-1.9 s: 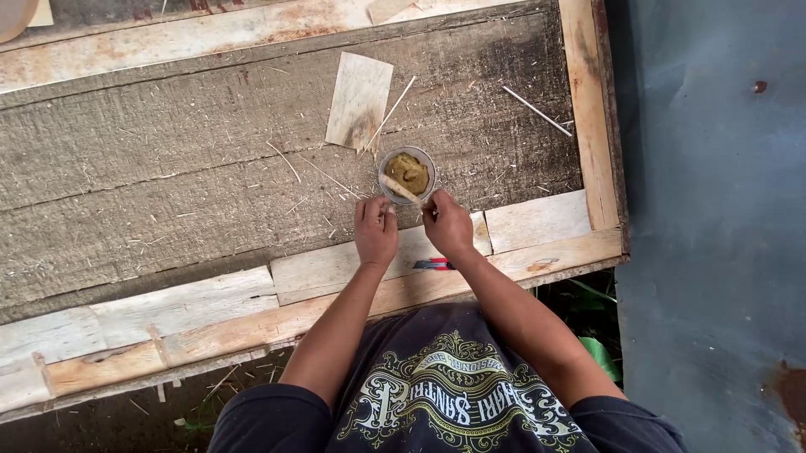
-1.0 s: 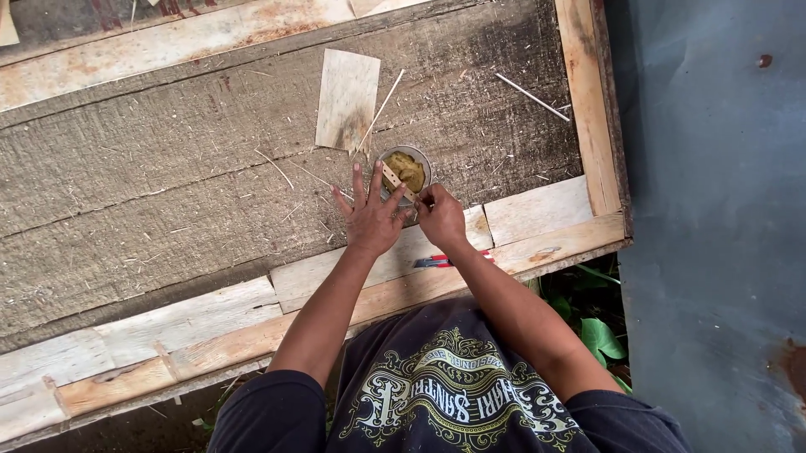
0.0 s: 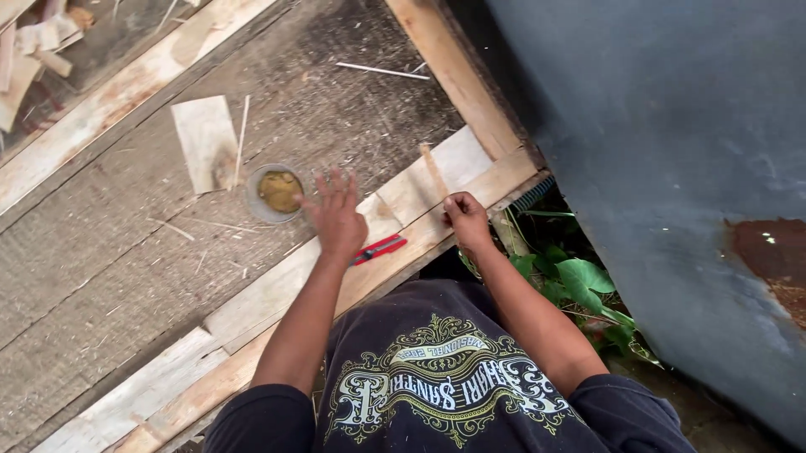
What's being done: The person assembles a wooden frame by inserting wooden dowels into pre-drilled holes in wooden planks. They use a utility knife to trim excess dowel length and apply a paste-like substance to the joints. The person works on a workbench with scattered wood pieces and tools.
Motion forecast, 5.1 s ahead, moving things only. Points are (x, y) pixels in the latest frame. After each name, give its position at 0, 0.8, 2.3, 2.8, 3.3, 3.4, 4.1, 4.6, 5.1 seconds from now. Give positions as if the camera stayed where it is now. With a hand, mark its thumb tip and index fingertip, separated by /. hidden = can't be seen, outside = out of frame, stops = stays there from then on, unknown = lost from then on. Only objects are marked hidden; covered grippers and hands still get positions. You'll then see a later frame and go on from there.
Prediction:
tan perforated tape strip: (435, 172) (509, 177) (525, 203) (527, 192) (518, 198) (519, 199) (408, 193) (297, 198) (290, 193)
left hand: (353, 216)/(353, 175) (489, 179)/(515, 155) (498, 165)/(516, 153) (498, 172)/(519, 145) (509, 195)/(519, 151) (509, 200)/(517, 156) (387, 228)/(389, 218) (296, 244)/(270, 215) (301, 229)/(293, 197)
right hand: (448, 200)/(445, 202) (516, 191)/(511, 197) (532, 215)/(529, 217) (532, 201)/(529, 207) (523, 208)/(521, 212) (524, 207)/(523, 210) (415, 210)/(414, 205) (314, 209)/(325, 203) (309, 206)/(323, 199)

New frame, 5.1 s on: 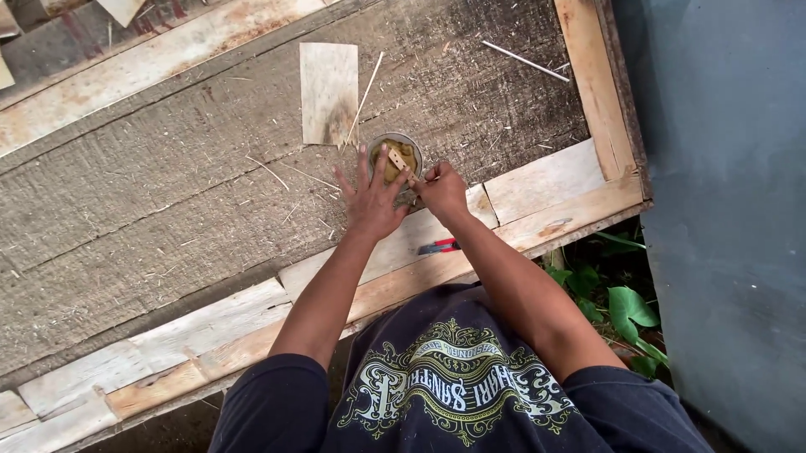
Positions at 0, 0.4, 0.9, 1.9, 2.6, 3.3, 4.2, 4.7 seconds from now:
tan perforated tape strip: (402, 165) (411, 175) (506, 224) (631, 182) (631, 188) (633, 188) (633, 195) (619, 177)
left hand: (408, 206)/(408, 171) (407, 204)/(412, 171) (443, 201)/(460, 158) (610, 214)/(622, 179) (635, 226)/(639, 183) (627, 235)/(634, 185) (653, 217)/(642, 164) (540, 166)/(541, 137)
right hand: (414, 183)/(429, 179) (426, 188)/(424, 197) (523, 214)/(520, 211) (649, 188)/(636, 188) (642, 192)/(632, 195) (644, 189)/(633, 194) (637, 195)/(640, 190) (626, 176)/(638, 175)

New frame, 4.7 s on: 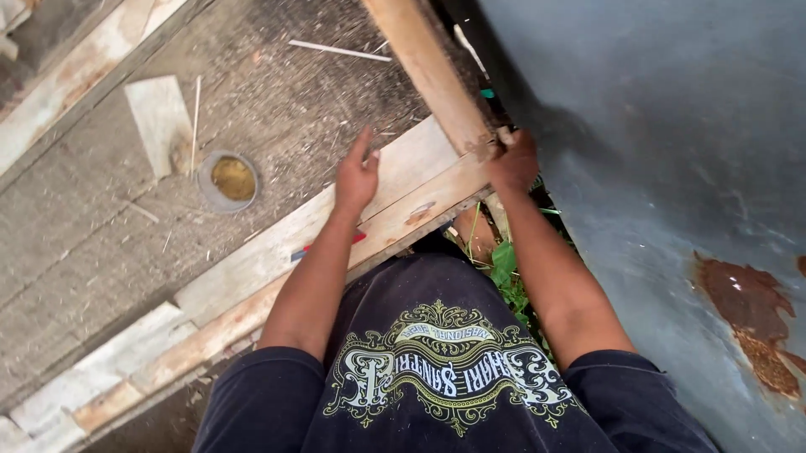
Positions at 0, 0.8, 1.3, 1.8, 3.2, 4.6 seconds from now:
tan perforated tape strip: (491, 146) (392, 198) (394, 201) (392, 203) (348, 227) (386, 220)
red utility knife: (322, 247) (322, 247) (322, 247) (322, 247) (224, 266) (223, 260)
left hand: (375, 156)/(368, 127) (352, 205)/(354, 175) (347, 203)/(352, 176) (345, 202)/(348, 171) (301, 236)/(292, 216) (331, 234)/(323, 201)
right hand: (497, 144)/(511, 141) (388, 211)/(395, 190) (392, 214)/(394, 193) (390, 214)/(392, 196) (340, 233)/(351, 226) (373, 218)/(387, 222)

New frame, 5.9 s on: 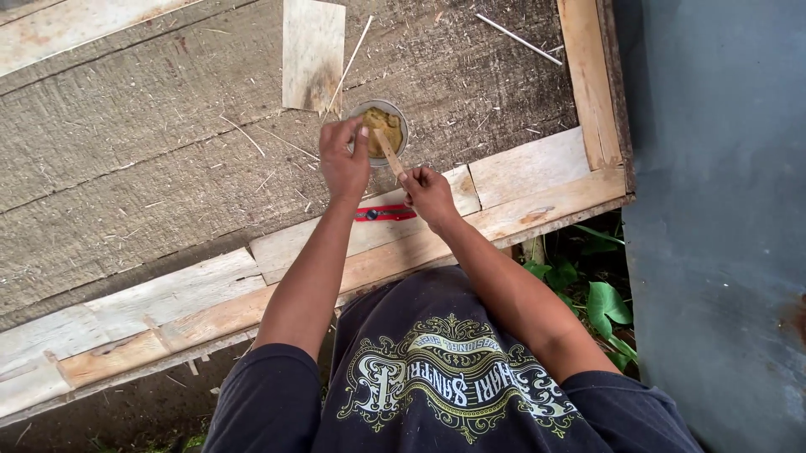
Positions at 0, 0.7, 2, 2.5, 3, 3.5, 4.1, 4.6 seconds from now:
tan perforated tape strip: (389, 154) (383, 141) (395, 165) (452, 177) (442, 191) (409, 186) (471, 214) (489, 217)
left hand: (363, 130)/(364, 119) (351, 146)/(340, 117) (391, 165)/(378, 138) (438, 190)/(441, 161) (427, 166)/(420, 155) (395, 179)/(381, 152) (459, 203)/(469, 176) (478, 234)/(492, 198)
right hand: (402, 173)/(403, 180) (388, 142)/(395, 138) (416, 187)/(424, 182) (464, 202)/(469, 191) (456, 207)/(459, 194) (433, 202)/(432, 188) (482, 226)/(480, 228) (491, 229)/(491, 233)

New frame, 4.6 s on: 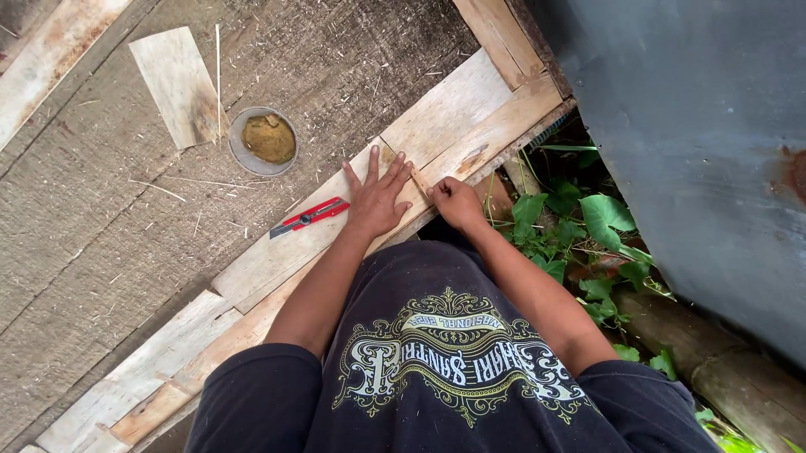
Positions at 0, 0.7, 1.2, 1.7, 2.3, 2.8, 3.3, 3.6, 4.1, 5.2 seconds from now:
tan perforated tape strip: (419, 182) (420, 189) (423, 191) (427, 194) (427, 195) (429, 197) (433, 194) (456, 168) (426, 150) (382, 161)
left hand: (410, 205)/(410, 164) (416, 218)/(415, 173) (417, 231)/(417, 178) (421, 239)/(423, 184) (422, 235)/(422, 182) (420, 238)/(425, 186) (418, 238)/(425, 186) (416, 238)/(424, 187) (410, 233)/(416, 189) (365, 172)/(353, 153)
right hand: (430, 192)/(433, 195) (427, 191)/(429, 196) (429, 192)/(433, 198) (434, 192)/(437, 199) (430, 194)/(437, 201) (432, 193)/(442, 200) (434, 193)/(438, 196) (453, 179)/(465, 175) (408, 173)/(432, 155) (396, 169)/(392, 152)

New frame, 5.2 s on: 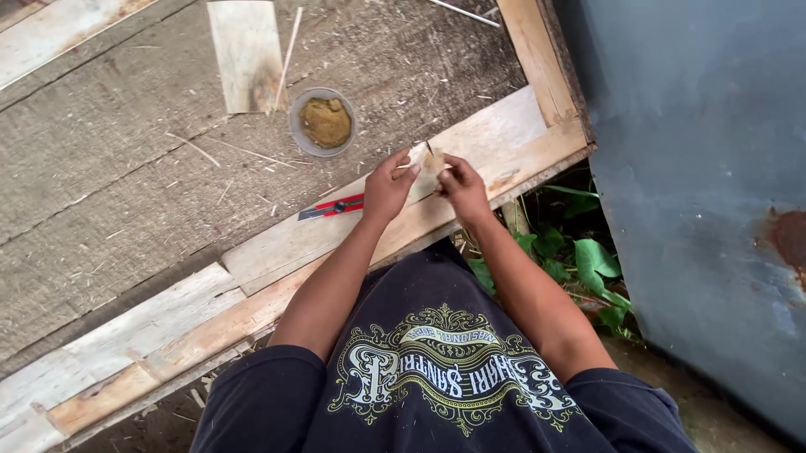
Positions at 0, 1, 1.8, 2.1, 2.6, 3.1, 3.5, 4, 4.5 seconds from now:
tan perforated tape strip: (432, 164) (342, 133) (335, 129) (332, 121) (323, 171) (347, 213) (329, 234) (263, 280) (244, 297)
left hand: (417, 169)/(406, 150) (336, 119)/(331, 118) (333, 121)/(328, 114) (323, 112)/(319, 110) (304, 167)/(301, 165) (272, 277)/(258, 270) (230, 304)/(214, 289) (241, 310)/(235, 274) (231, 301)/(234, 270)
right hand: (444, 173)/(442, 157) (351, 138)/(356, 136) (339, 153)/(338, 136) (347, 148)/(347, 140) (339, 172)/(342, 177) (363, 216)/(363, 222) (344, 243)/(344, 246) (273, 291)/(274, 294) (254, 302)/(256, 301)

